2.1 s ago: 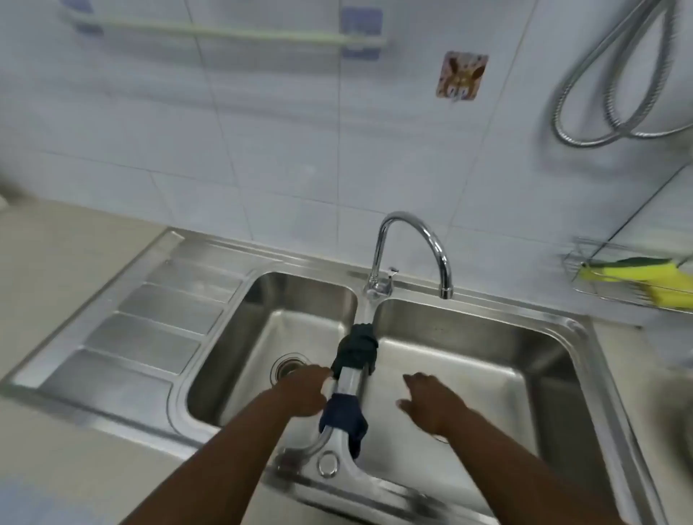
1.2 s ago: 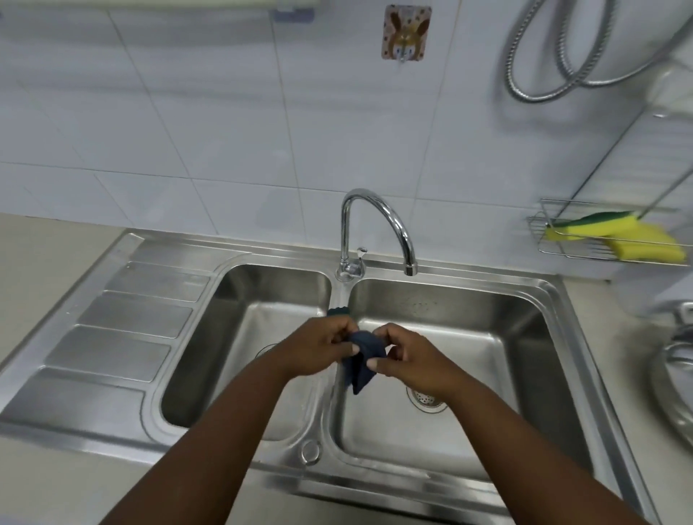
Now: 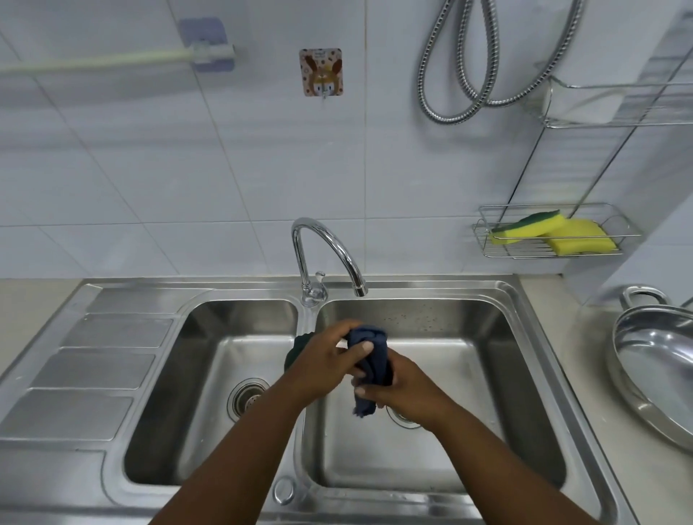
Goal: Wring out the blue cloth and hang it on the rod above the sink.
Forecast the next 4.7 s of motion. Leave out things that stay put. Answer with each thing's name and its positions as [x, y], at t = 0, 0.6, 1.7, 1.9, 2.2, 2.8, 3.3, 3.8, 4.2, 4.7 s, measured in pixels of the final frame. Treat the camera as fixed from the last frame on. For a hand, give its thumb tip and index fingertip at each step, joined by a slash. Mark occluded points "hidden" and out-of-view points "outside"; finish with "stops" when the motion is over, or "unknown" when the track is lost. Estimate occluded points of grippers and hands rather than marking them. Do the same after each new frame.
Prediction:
blue cloth: [370, 366] [373, 376] [387, 419] [390, 412] [394, 425] [380, 430] [395, 427] [378, 420] [394, 410] [416, 411]
left hand: [369, 341]/[374, 329] [372, 393]/[387, 366] [381, 445]/[372, 439] [386, 435]/[389, 393] [380, 426]/[388, 409] [375, 462]/[368, 451] [368, 423]/[393, 397] [361, 423]/[357, 428] [409, 446]/[395, 430] [406, 401]/[401, 419]
right hand: [358, 390]/[358, 369] [388, 377]/[377, 355] [393, 453]/[398, 437] [392, 425]/[394, 415] [383, 441]/[389, 445] [388, 456]/[402, 448] [378, 431]/[382, 436] [386, 436]/[389, 433] [398, 404]/[411, 404] [406, 427]/[397, 400]

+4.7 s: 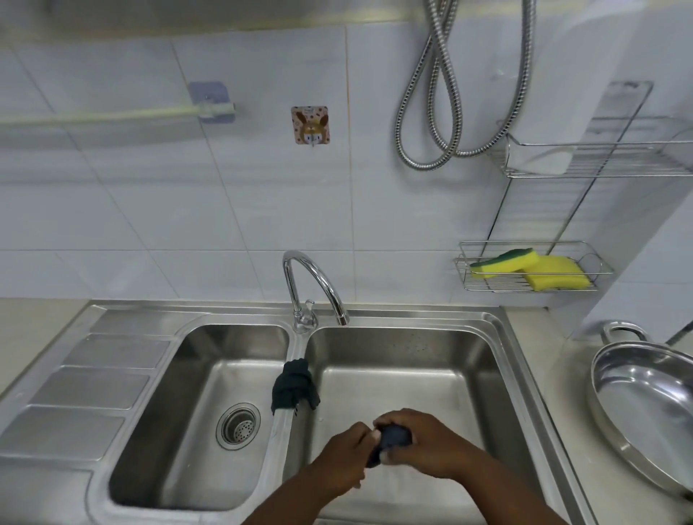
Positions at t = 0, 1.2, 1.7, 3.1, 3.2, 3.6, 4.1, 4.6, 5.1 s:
blue cloth: [390, 439] [321, 410] [230, 342] [106, 230] [84, 197] [98, 134] [122, 173] [104, 167] [113, 165]
left hand: [381, 429]/[376, 448] [320, 378]/[311, 399] [128, 338]/[149, 338] outside outside outside outside outside outside
right hand: [379, 455]/[373, 428] [322, 334]/[297, 329] [259, 287]/[245, 267] [116, 151]/[104, 162] [78, 108]/[74, 121] [70, 81]/[68, 57] [127, 109]/[126, 83] [82, 112]/[103, 104] [110, 139]/[114, 121]

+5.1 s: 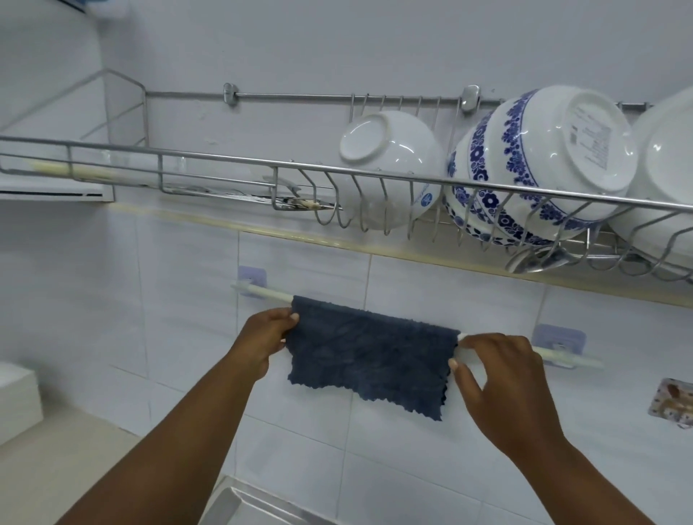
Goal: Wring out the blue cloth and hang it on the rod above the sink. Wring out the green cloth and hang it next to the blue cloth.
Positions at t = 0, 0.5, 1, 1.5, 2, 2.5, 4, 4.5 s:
blue cloth: [370, 355] [313, 337] [298, 324] stops
left hand: [295, 316]/[298, 314] [246, 300]/[245, 300] [331, 470]/[331, 463] outside outside outside outside outside
right hand: [457, 368]/[464, 349] [483, 423]/[478, 410] outside outside outside outside outside outside

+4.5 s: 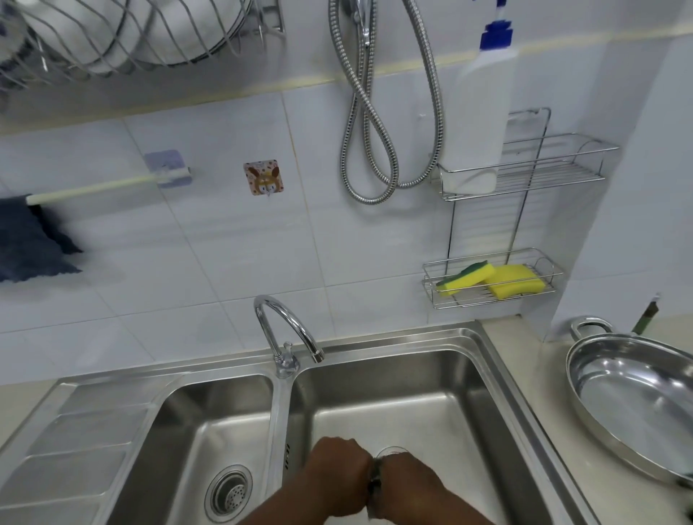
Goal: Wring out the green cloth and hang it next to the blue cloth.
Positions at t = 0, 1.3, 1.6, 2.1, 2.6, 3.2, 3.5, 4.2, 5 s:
dark green cloth: [375, 483] hidden hidden hidden hidden [363, 442] [388, 481] [377, 477] [370, 477]

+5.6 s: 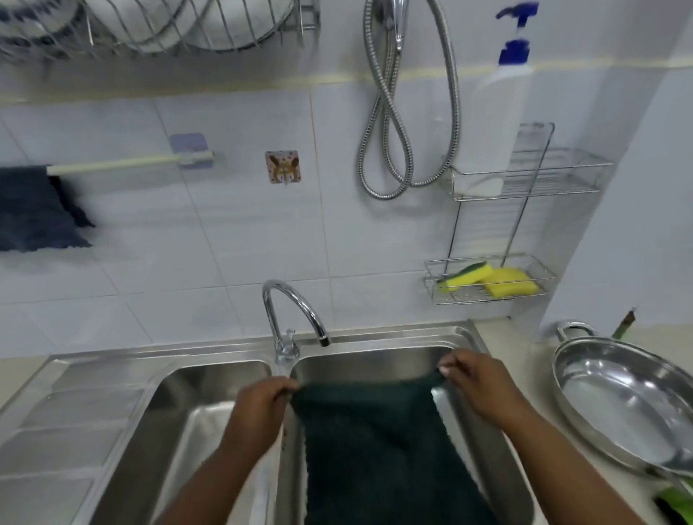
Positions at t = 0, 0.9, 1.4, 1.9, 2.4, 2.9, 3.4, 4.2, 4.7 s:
dark green cloth: [384, 455] [223, 396] [117, 357] [23, 252] [60, 177] [103, 207] [90, 201] [99, 202] [100, 200]

